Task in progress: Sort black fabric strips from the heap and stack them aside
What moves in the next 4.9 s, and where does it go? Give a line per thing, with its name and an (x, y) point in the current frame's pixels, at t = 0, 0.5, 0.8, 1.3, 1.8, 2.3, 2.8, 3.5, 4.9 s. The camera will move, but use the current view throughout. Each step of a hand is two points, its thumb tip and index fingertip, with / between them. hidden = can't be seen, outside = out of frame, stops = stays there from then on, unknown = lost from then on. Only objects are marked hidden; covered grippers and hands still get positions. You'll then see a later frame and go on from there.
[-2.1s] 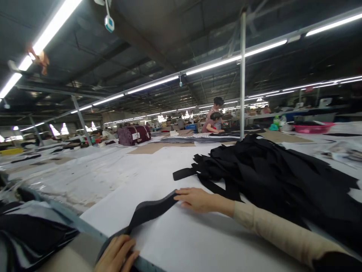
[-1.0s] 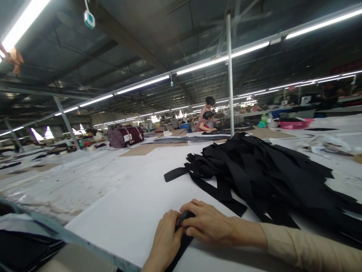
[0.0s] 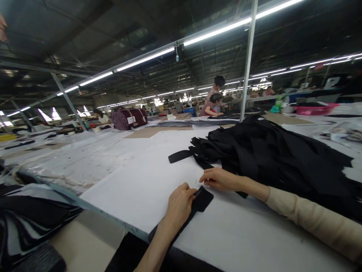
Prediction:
black fabric strip: (182, 225) (184, 224) (183, 225) (191, 217) (189, 216) (180, 221) (167, 239) (178, 205) (172, 220)
left hand: (192, 195)/(200, 194) (193, 195)/(200, 194) (193, 194)/(198, 194) (189, 197)/(198, 201) (191, 191)/(197, 192) (173, 207)/(183, 206) (164, 219)/(173, 218) (175, 190)/(179, 193) (164, 211)/(168, 210)
right hand: (206, 182)/(200, 184) (205, 185)/(202, 189) (206, 183)/(205, 187) (209, 185)/(207, 189) (208, 182)/(197, 182) (211, 185)/(196, 187) (204, 196)/(183, 198) (193, 175)/(188, 176) (192, 193)/(169, 201)

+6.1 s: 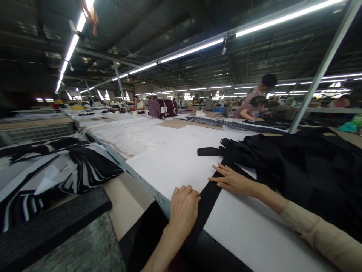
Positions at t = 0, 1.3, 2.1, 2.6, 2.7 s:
black fabric strip: (208, 198) (216, 183) (218, 178) stops
left hand: (197, 197)/(199, 199) (194, 207)/(198, 208) (194, 200)/(199, 203) (190, 202)/(193, 206) (189, 202)/(193, 207)
right hand: (218, 185)/(209, 180) (211, 209)/(198, 200) (211, 200)/(199, 196) (211, 203)/(198, 199) (210, 204)/(198, 199)

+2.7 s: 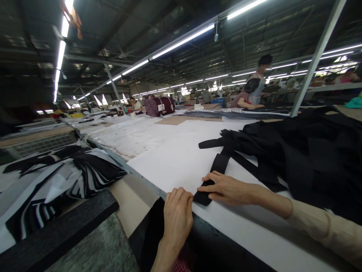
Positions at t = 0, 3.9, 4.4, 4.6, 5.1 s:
black strip with grey interfacing: hidden outside outside outside (160, 187)
black strip with grey interfacing: hidden outside outside outside (164, 195)
left hand: (189, 196)/(194, 200) (18, 224)/(11, 224) outside (78, 140)/(73, 131) (201, 146)/(208, 151)

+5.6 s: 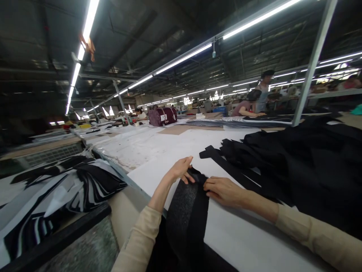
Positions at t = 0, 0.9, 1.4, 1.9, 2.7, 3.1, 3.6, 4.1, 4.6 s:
black strip with grey interfacing: (180, 212) (170, 200) (174, 198) (173, 199) (170, 197) (170, 203) (165, 174) (168, 175) (159, 178)
black strip with grey interfacing: (192, 223) (186, 220) (184, 222) (184, 222) (180, 207) (182, 208) (170, 184) (174, 182) (176, 181)
left hand: (191, 154)/(191, 158) (173, 152)/(175, 152) (165, 158)/(169, 157) (166, 229)/(166, 224) (163, 206)/(157, 206) (155, 234)/(159, 225) (143, 175)/(142, 171) (220, 203)/(213, 191) (211, 181)/(212, 187)
right hand: (208, 193)/(205, 194) (204, 188)/(197, 189) (196, 166)/(193, 164) (205, 164)/(203, 162) (210, 168)/(207, 164) (212, 168)/(208, 164) (216, 169)/(213, 166) (217, 166)/(215, 164) (221, 157)/(220, 161)

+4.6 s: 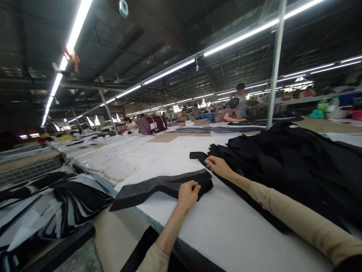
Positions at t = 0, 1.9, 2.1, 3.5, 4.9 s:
black strip with grey interfacing: (164, 190) (152, 200) (158, 198) (168, 188) (168, 188)
black fabric strip with grey edge: hidden hidden hidden (73, 232) (182, 228)
left hand: (199, 186)/(200, 192) (176, 175)/(174, 182) (187, 182)/(188, 189) (87, 214)/(88, 221) (217, 201)/(223, 199)
right hand: (206, 162)/(206, 165) (191, 188)/(195, 180) (198, 182)/(198, 179) (225, 167)/(226, 171) (232, 191)/(227, 194)

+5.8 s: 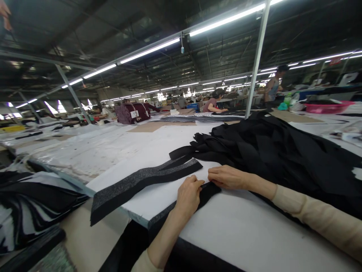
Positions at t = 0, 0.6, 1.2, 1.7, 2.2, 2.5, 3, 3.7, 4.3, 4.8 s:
black fabric strip with grey edge: (164, 219) (164, 216) (187, 208) (170, 223) (171, 222) (189, 208) (184, 220) (182, 220) (173, 236) (187, 209)
left hand: (199, 187)/(207, 185) (204, 182)/(211, 183) (186, 192)/(197, 193) (170, 205)/(179, 203) (168, 204)/(178, 205) (188, 187)/(191, 191) (182, 198)/(185, 195) (171, 216)/(176, 214) (156, 236)/(167, 230) (182, 193)/(186, 194)
right hand: (215, 179)/(213, 184) (213, 173)/(206, 177) (220, 181)/(206, 183) (219, 189)/(195, 188) (216, 186)/(192, 188) (215, 168)/(198, 173) (213, 177)/(192, 181) (210, 188)/(183, 194) (195, 215)/(173, 213) (196, 187)/(185, 184)

